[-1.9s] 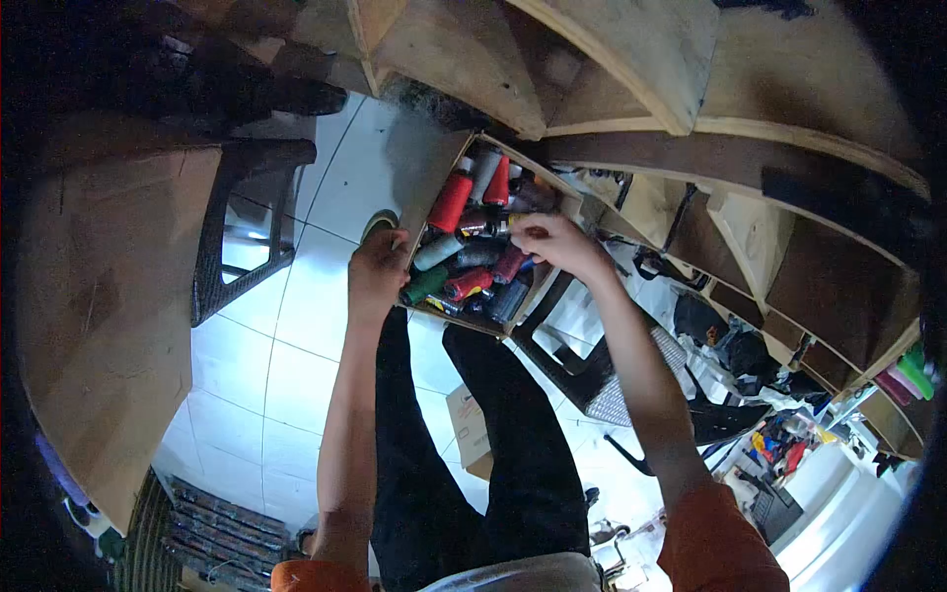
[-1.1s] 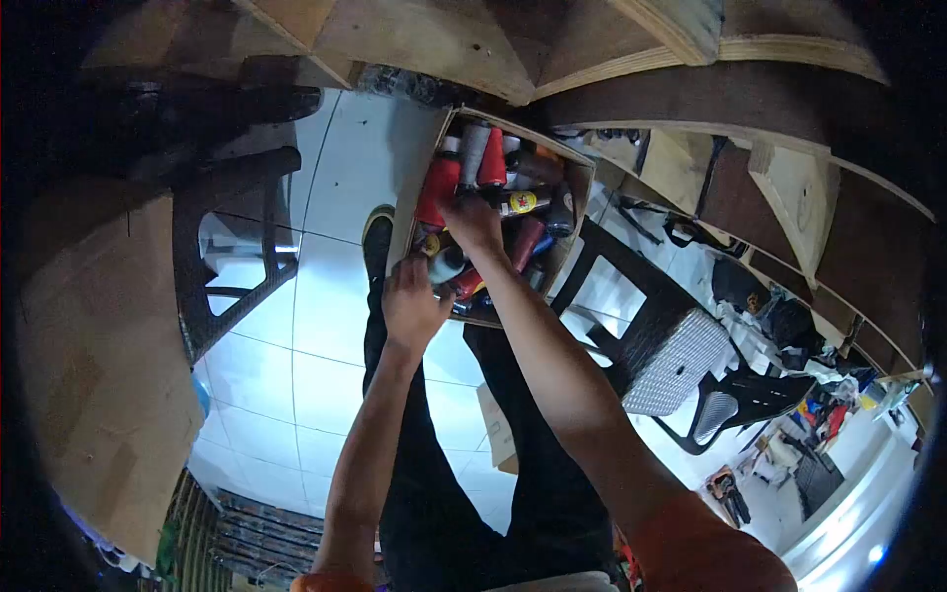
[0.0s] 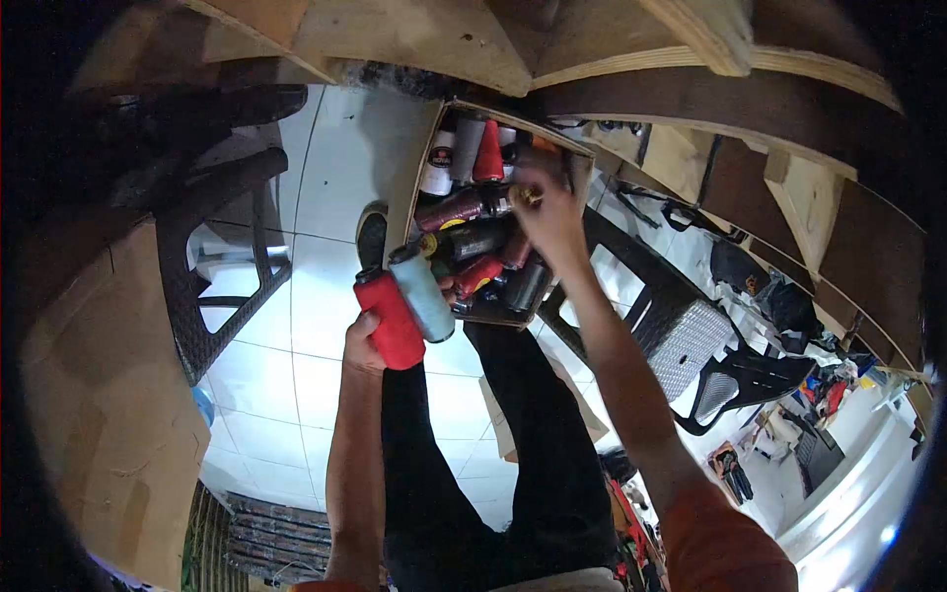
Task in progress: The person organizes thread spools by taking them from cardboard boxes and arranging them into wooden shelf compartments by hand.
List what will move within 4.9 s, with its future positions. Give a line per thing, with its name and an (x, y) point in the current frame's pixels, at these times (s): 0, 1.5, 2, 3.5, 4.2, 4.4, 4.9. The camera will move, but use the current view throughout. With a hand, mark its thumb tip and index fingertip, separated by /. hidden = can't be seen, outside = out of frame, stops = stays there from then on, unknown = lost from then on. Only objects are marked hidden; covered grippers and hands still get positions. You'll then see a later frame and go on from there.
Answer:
small pale blue thread spool: (422, 293) (346, 289) (322, 351) hidden (294, 224) (282, 204) (476, 348)
thick red thread spool: (389, 318) (312, 365) (282, 447) (206, 372) (204, 349) (189, 345) (191, 562)
dark brown thread spool: hidden (326, 325) (307, 380) (288, 222) hidden hidden hidden
blue-gray thread spool: (466, 148) (460, 154) (545, 171) hidden hidden hidden hidden
left hand: (371, 319)/(418, 266) (275, 348)/(347, 246) (270, 447)/(311, 299) (229, 385)/(274, 177) (213, 359)/(271, 185) (203, 359)/(261, 169) (347, 583)/(345, 355)
right hand: (513, 196)/(522, 174) (457, 136)/(488, 143) (546, 176)/(568, 113) (241, 481)/(244, 209) unknown

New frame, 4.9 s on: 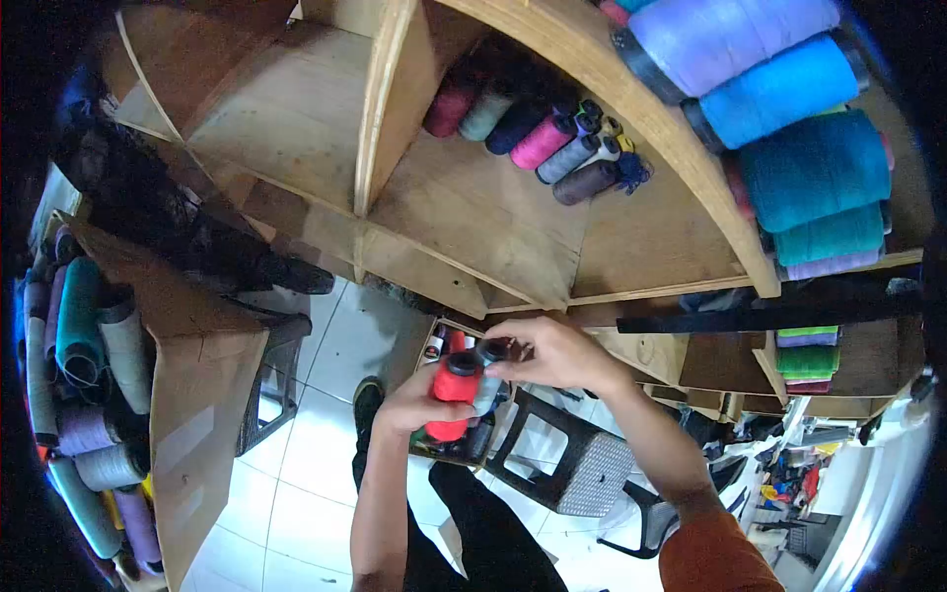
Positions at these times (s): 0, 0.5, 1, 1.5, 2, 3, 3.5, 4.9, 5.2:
small pale blue thread spool: (488, 382) (603, 203) (634, 183) (603, 194) stops
thick red thread spool: (453, 397) (438, 392) (420, 398) (425, 397) (465, 340) hidden hidden (436, 130) (436, 130)
green thread spool: hidden hidden hidden hidden hidden (419, 428) (429, 432) (406, 415) (409, 379)
small orange thread spool: (489, 351) (489, 351) (489, 351) (489, 351) (489, 351) (489, 351) (489, 351) (534, 313) (506, 162)
left hand: (471, 412)/(473, 378) (459, 401)/(466, 343) (442, 403)/(445, 350) (448, 401)/(446, 353) (489, 375)/(445, 279) (407, 429)/(402, 420) (428, 441)/(424, 419) (419, 407)/(398, 379) (426, 376)/(403, 338)
right hand: (497, 377)/(492, 345) (618, 174)/(635, 167) (649, 166)/(665, 157) (625, 175)/(636, 168) (473, 349)/(467, 307) (448, 360)/(448, 351) (491, 417)/(491, 413) (553, 320)/(567, 294) (527, 159)/(546, 136)

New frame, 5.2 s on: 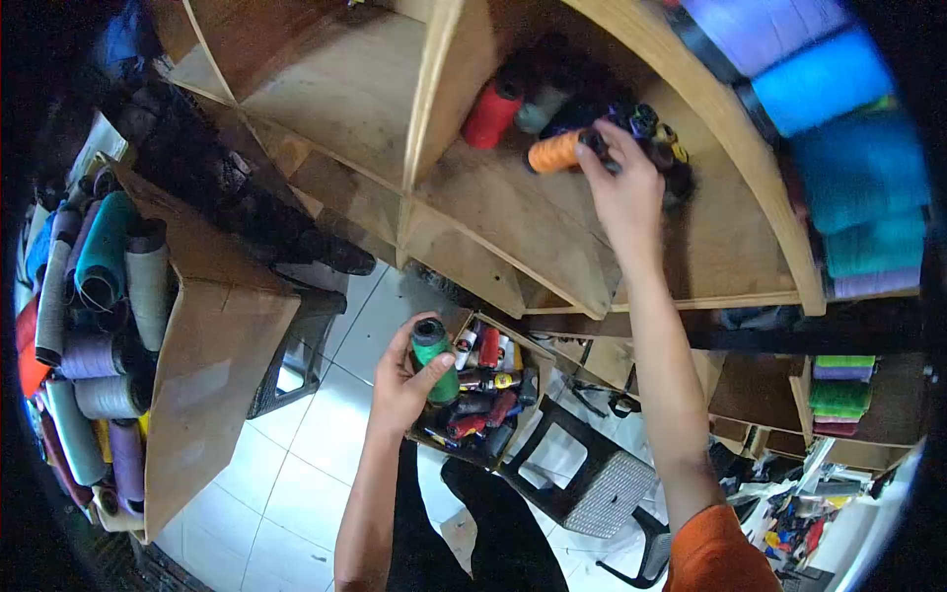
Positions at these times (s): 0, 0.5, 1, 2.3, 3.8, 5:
green thread spool: (435, 363) (410, 360) (485, 287) (551, 137) stops
small orange thread spool: (559, 151) (521, 124) hidden (524, 123) stops
teal thread spool: (104, 249) (104, 249) (104, 249) (121, 250) (582, 155) (579, 161)
left hand: (453, 359)/(435, 318) (420, 348)/(404, 311) (502, 311)/(449, 231) unknown
right hand: (581, 149)/(600, 129) (528, 97)/(551, 83) (483, 334)/(494, 289) (78, 241)/(126, 199) (578, 154)/(603, 147) unknown

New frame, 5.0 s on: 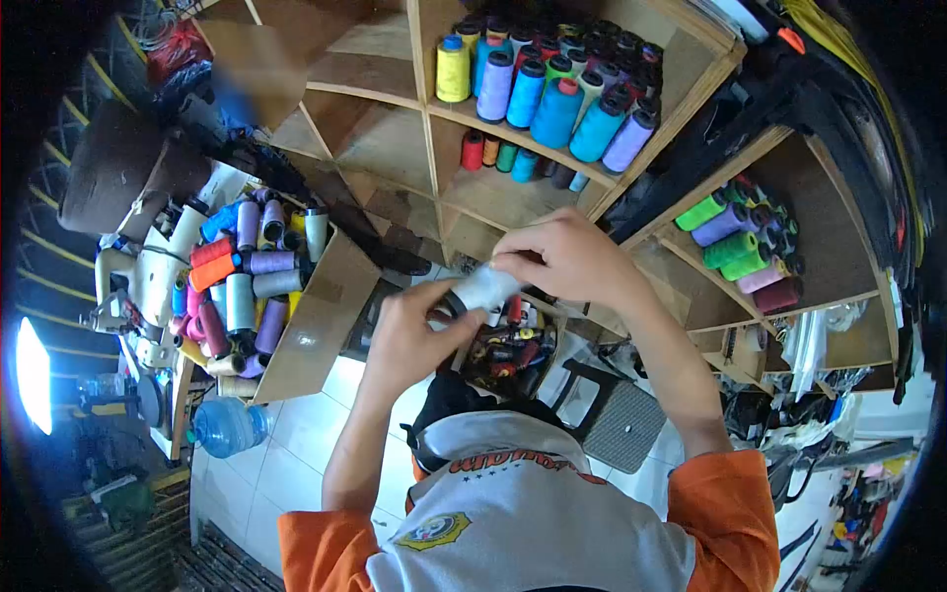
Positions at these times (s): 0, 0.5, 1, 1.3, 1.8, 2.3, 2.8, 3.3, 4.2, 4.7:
white thread spool: (482, 290) (514, 283) (434, 289) (450, 271) (499, 246) (547, 184) (536, 170) stops
large pale blue thread spool: (240, 303) (240, 303) (240, 303) (240, 303) (238, 291) (291, 293) (376, 304) (445, 261) (576, 190) (560, 185)
left hand: (479, 318)/(462, 283) (462, 319)/(495, 310) (384, 300)/(423, 314) (246, 294)/(217, 291) (251, 297)/(224, 295) (306, 309)/(272, 285) (385, 324)/(361, 288) (443, 292)/(431, 243) (309, 311)/(298, 292) (217, 337)/(197, 340)
right hand: (503, 264)/(502, 256) (512, 308)/(500, 255) (455, 277)/(446, 248) (464, 259)/(467, 245) (515, 235)/(522, 232) (548, 179)/(564, 172) (536, 161)/(548, 154) (452, 270)/(456, 245) (569, 188)/(583, 177) (516, 230)/(534, 209)

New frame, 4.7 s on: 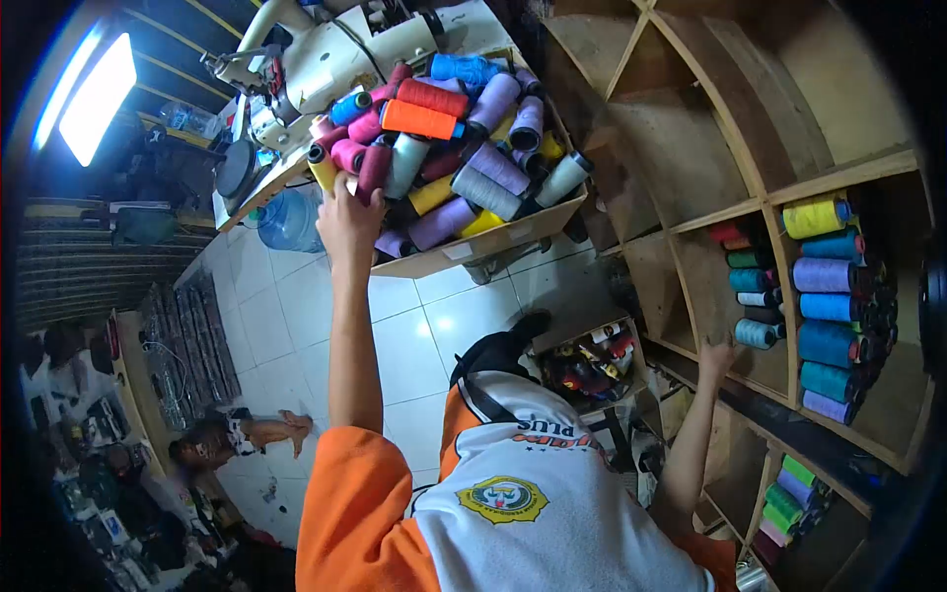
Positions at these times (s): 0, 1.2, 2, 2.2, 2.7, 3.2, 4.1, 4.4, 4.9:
maroon thread spool: (373, 170) (654, 341) (707, 345) (739, 348) stops
slim red thread spool: (432, 98) (433, 96) (378, 53) (480, 234) (605, 344) (661, 351) (733, 352) stops
left hand: (375, 197)/(345, 182) (405, 95)/(417, 81) (343, 67)/(343, 38) (449, 243)/(465, 189) (582, 351)/(596, 324) (633, 358)/(639, 317) (509, 227)/(519, 208) (482, 180)/(504, 161) (477, 163)/(500, 144)
right hand: (704, 335)/(728, 331) (686, 352)/(687, 341) (722, 357)/(734, 355) (745, 350)/(753, 354) (758, 343)/(761, 346) (692, 367)/(691, 370) (725, 345)/(735, 353) (686, 342)/(702, 335) (657, 329)/(674, 315)

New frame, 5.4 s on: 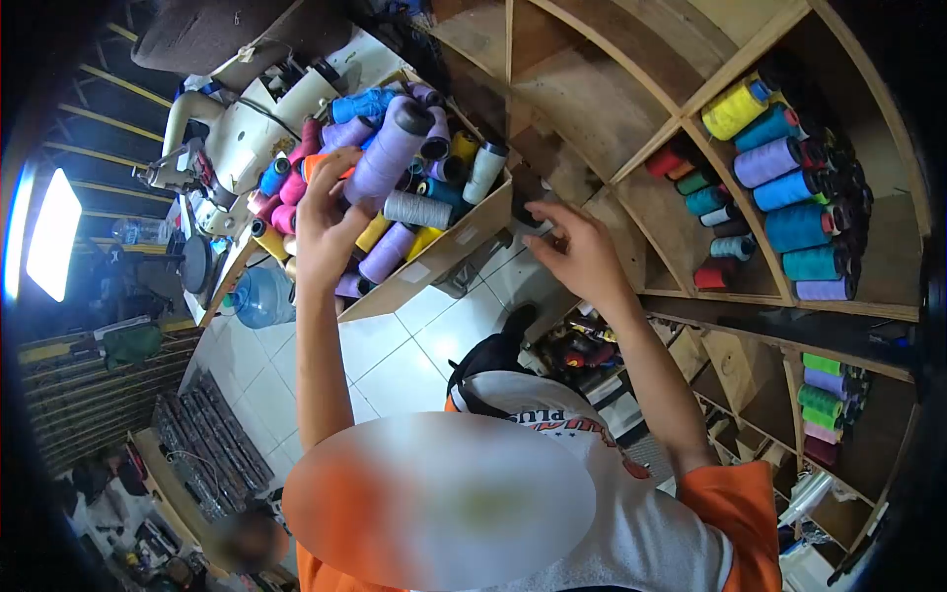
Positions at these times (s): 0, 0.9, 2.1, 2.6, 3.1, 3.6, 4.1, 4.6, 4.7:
lavender thread spool: (388, 154) (600, 193) (673, 299) (718, 248) (720, 230) stops
light gray thread spool: (419, 210) (419, 210) (429, 205) (543, 274) (557, 295) (555, 298) (624, 296) (675, 258) (708, 244)
left hand: (370, 208)/(363, 157) (566, 232)/(584, 205) (431, 225)/(448, 200) (542, 300)/(541, 257) (558, 317)/(559, 276) (554, 320)/(557, 277) (613, 322)/(616, 239) (593, 300)/(582, 222) (572, 289)/(552, 214)
right hand: (530, 243)/(534, 212) (618, 254)/(618, 248) (678, 305)/(694, 294) (723, 252)/(735, 242) (726, 233)/(741, 215) (724, 231)/(738, 217) (636, 310)/(639, 282) (697, 264)/(700, 251) (720, 250)/(724, 240)

